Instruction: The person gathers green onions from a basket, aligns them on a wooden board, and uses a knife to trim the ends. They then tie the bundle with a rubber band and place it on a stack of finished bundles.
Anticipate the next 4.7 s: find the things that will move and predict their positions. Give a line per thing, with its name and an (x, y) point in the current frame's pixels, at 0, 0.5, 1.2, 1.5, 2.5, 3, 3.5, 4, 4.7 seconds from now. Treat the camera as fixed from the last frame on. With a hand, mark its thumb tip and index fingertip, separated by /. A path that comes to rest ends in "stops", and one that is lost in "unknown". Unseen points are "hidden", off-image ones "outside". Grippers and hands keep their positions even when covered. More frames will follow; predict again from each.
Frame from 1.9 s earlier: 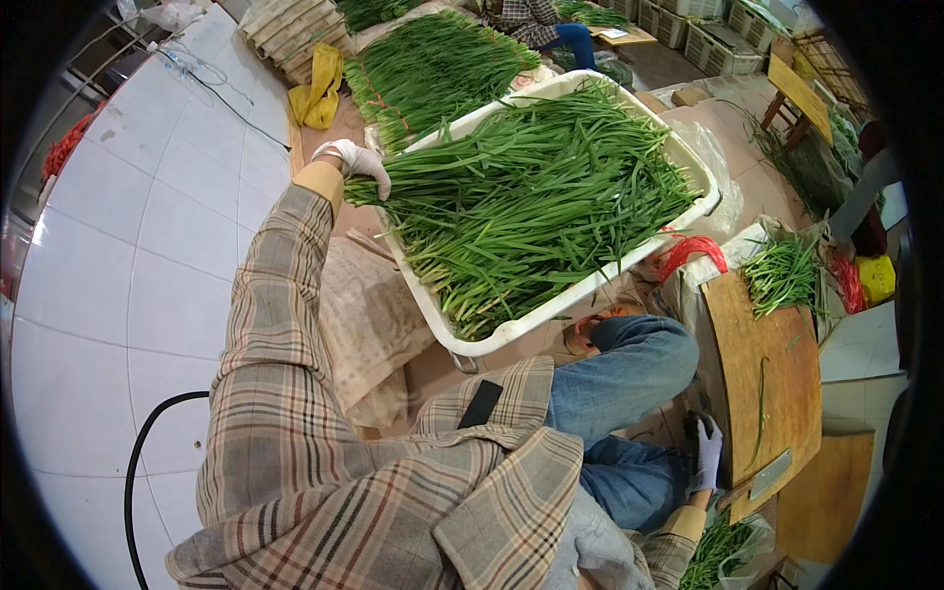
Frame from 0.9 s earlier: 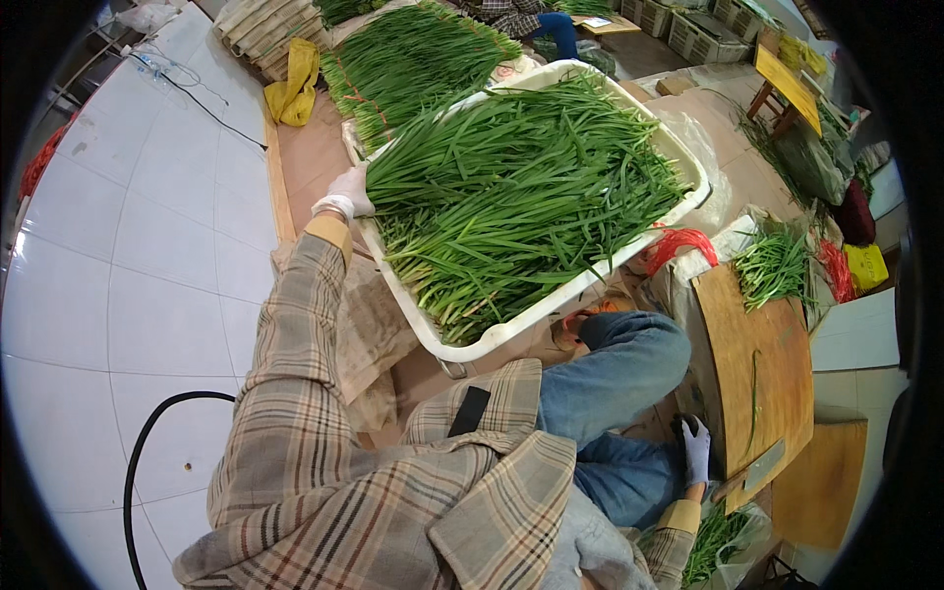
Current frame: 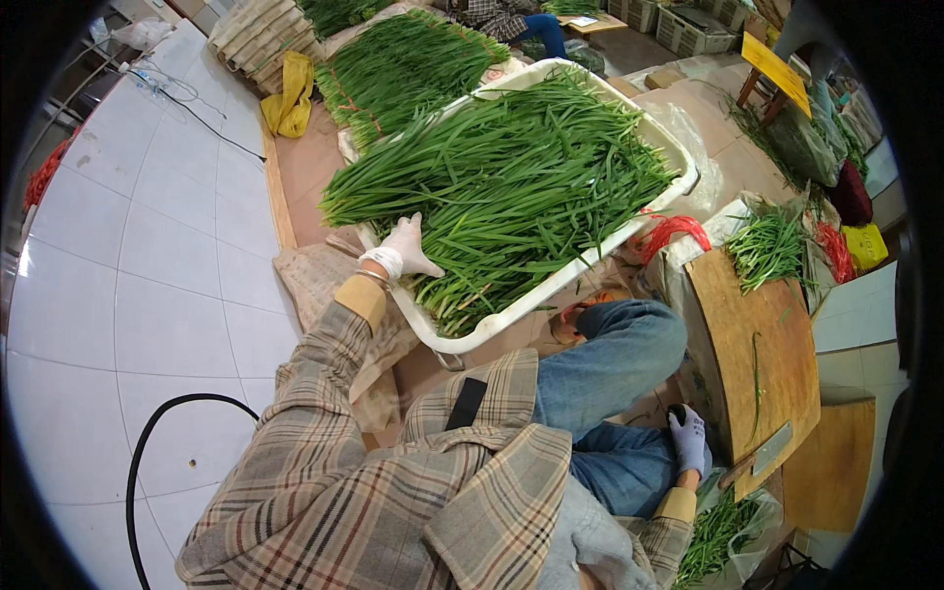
bunch of green onions: (504, 214) (503, 212) (503, 212) (493, 200) (489, 190) (536, 222) (558, 269) (741, 302) (785, 320)
left hand: (437, 275)/(411, 212) (432, 283)/(412, 237) (427, 254)/(417, 229) (419, 231)/(409, 210) (415, 219)/(409, 196) (522, 323)/(493, 250) (523, 257)/(561, 272) (783, 322)/(788, 307) (790, 342)/(802, 319)
right hand: (672, 414)/(677, 407) (669, 414)/(676, 406) (688, 404)/(691, 397) (722, 338)/(714, 325) (457, 262)/(464, 247) (535, 260)/(511, 249) (568, 324)/(542, 318) (725, 388)/(731, 353) (755, 340)/(754, 334)

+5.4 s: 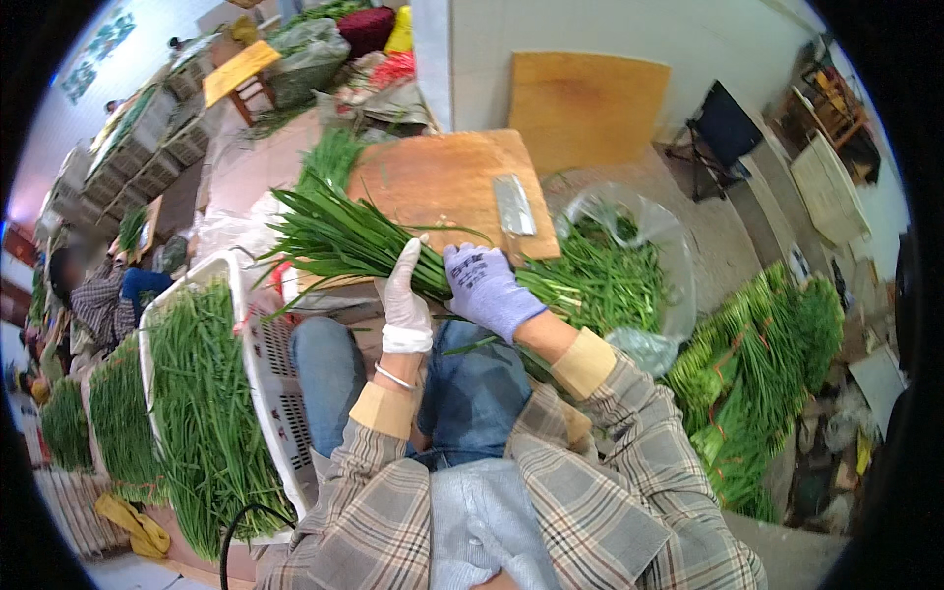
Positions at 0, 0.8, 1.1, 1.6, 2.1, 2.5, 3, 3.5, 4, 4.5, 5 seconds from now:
bunch of green onions: (406, 257) (444, 326) (453, 327) (453, 325) (449, 326) (444, 324) (441, 294) (436, 310) (426, 313) (433, 312) (440, 320)
left hand: (413, 249)/(402, 237) (400, 312)/(395, 302) (412, 316)/(402, 305) (404, 309)/(396, 300) (399, 309)/(390, 305) (389, 307)/(383, 299) (410, 280)/(405, 257) (386, 279)/(389, 272) (372, 301)/(375, 288) (387, 294)/(389, 292) (386, 298)/(387, 294)
right hand: (444, 300)/(453, 258) (585, 302)/(576, 303) (543, 319)/(547, 308) (554, 322)/(553, 307) (538, 330)/(526, 309) (578, 302)/(577, 299) (468, 333)/(470, 268) (504, 274)/(506, 254) (559, 381)/(561, 365) (518, 353)/(510, 323) (574, 350)/(574, 335)

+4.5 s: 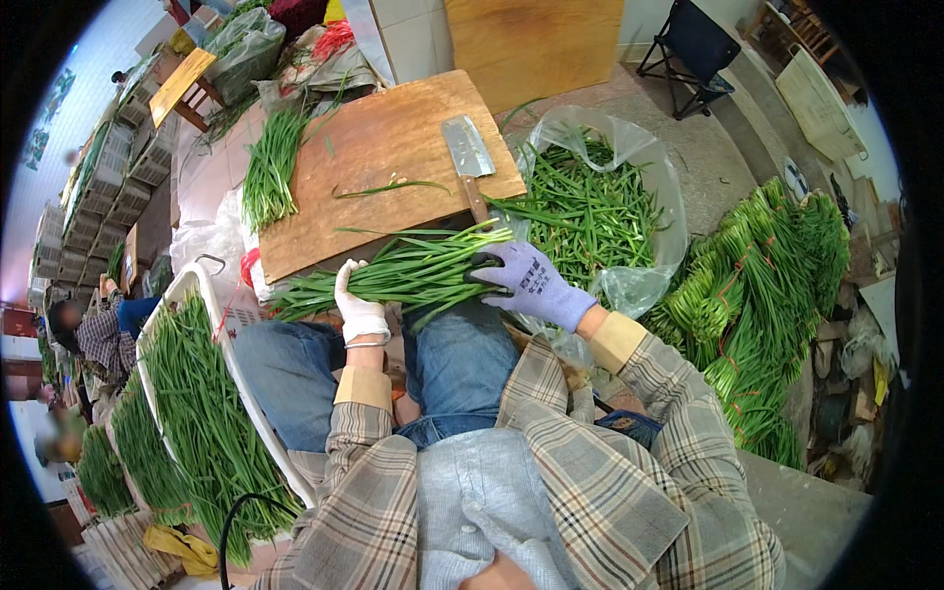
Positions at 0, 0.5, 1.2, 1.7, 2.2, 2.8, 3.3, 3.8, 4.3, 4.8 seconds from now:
bunch of green onions: (398, 276) (407, 283) (410, 283) (406, 287) (399, 287) (403, 288) (405, 285) (406, 282) (416, 288) (413, 292)
right hand: (490, 306)/(474, 275) (555, 293)/(554, 276) (511, 269)/(515, 255) (584, 257)/(595, 246) (492, 274)/(490, 242) (580, 244)/(585, 228) (506, 281)/(514, 254) (491, 276)/(494, 257) (509, 271)/(512, 250) (522, 273)/(518, 246)

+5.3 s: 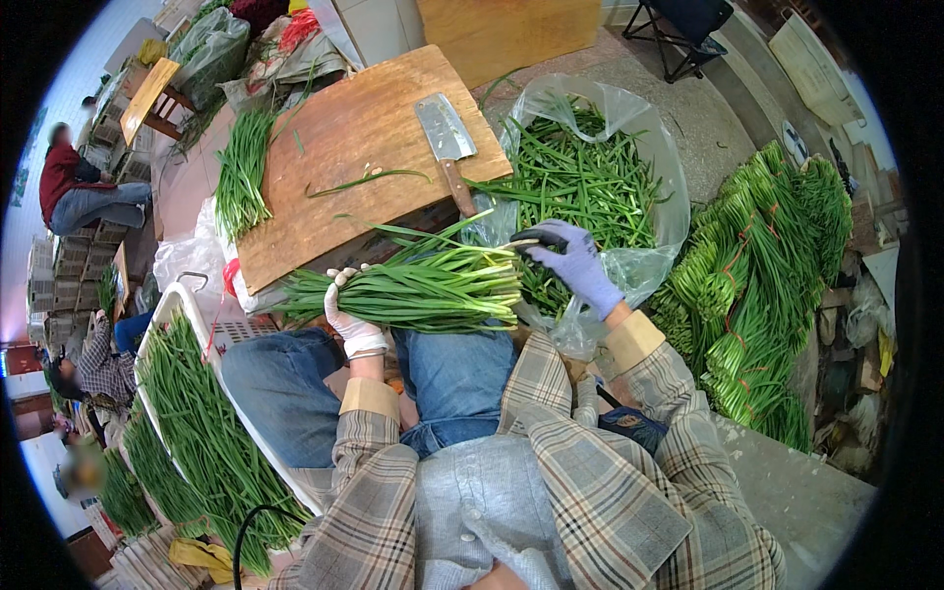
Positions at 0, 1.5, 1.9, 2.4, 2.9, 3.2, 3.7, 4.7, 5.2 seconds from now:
bunch of green onions: (398, 292) (331, 231) (336, 233) (332, 228) (327, 230) (316, 226) (390, 295) (385, 304) (378, 309)
cleaver with wooden handle: (447, 143) (396, 156) (392, 167) (377, 152) (562, 148) (473, 138) (469, 147) stops
left hand: (337, 285)/(332, 272) (272, 266)/(285, 270) (274, 267)/(286, 273) (275, 265)/(286, 271) (270, 261)/(281, 265) (240, 255)/(248, 262) (301, 283)/(307, 291) (306, 293)/(315, 302) (299, 291)/(308, 303)
right hand: (529, 253)/(525, 238) (421, 181)/(431, 163) (415, 194)/(424, 178) (397, 188)/(404, 174) (542, 179)/(559, 172) (491, 167)/(504, 146) (539, 217)/(514, 233) (539, 259)/(539, 255) (414, 207)/(397, 187)

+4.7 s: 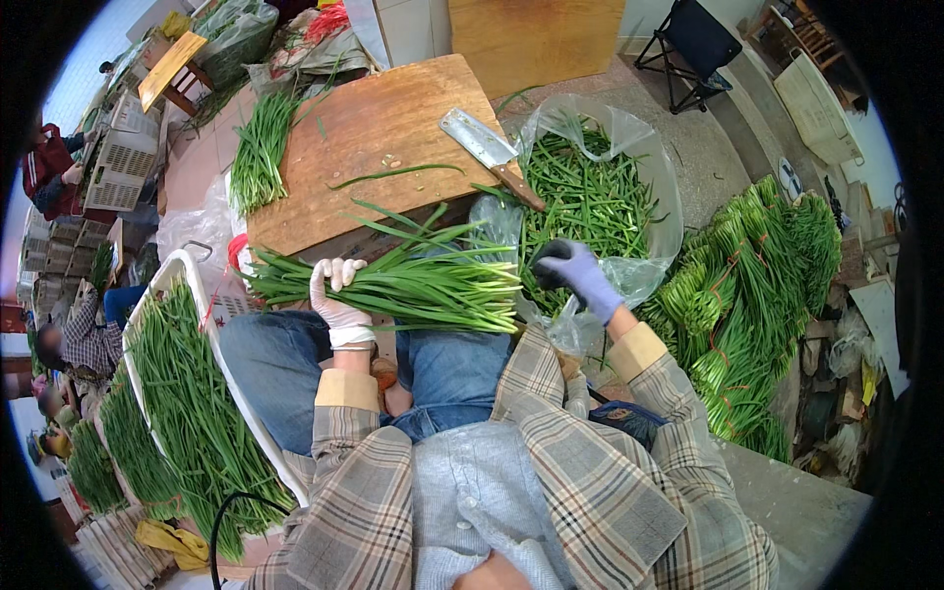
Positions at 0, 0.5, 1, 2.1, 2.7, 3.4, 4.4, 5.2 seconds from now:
left hand: (320, 266)/(327, 277) (316, 261)/(323, 275) (328, 252)/(339, 255) (320, 260)/(321, 253) (318, 262)/(323, 259) (326, 264)/(334, 274) (325, 270)/(330, 272) (333, 270)/(340, 270)
right hand: (543, 260)/(543, 257) (435, 196)/(421, 178) (483, 258)/(465, 250) (478, 239)/(484, 235) (465, 300)/(463, 279) (524, 232)/(518, 241) (497, 277)/(494, 268) (571, 232)/(571, 226)

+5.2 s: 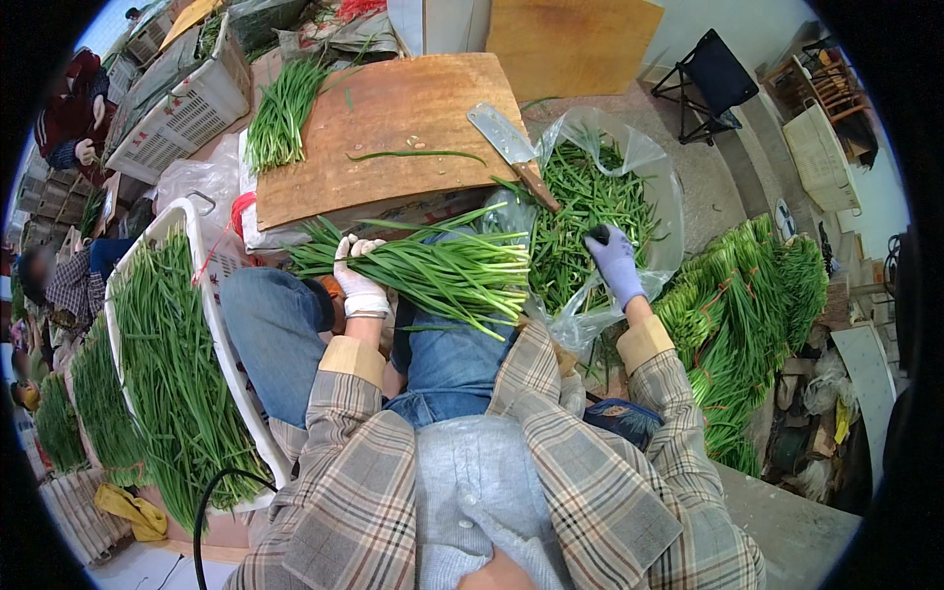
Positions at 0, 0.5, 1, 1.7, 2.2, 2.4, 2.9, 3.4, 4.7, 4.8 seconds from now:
right hand: (582, 234)/(581, 229) (512, 260)/(507, 249) (619, 225)/(624, 210) (557, 216)/(545, 214) (513, 252)/(510, 238) (514, 247)/(508, 239) (607, 207)/(596, 213) (528, 238)/(517, 247) (513, 278)/(517, 270) (499, 276)/(516, 269)

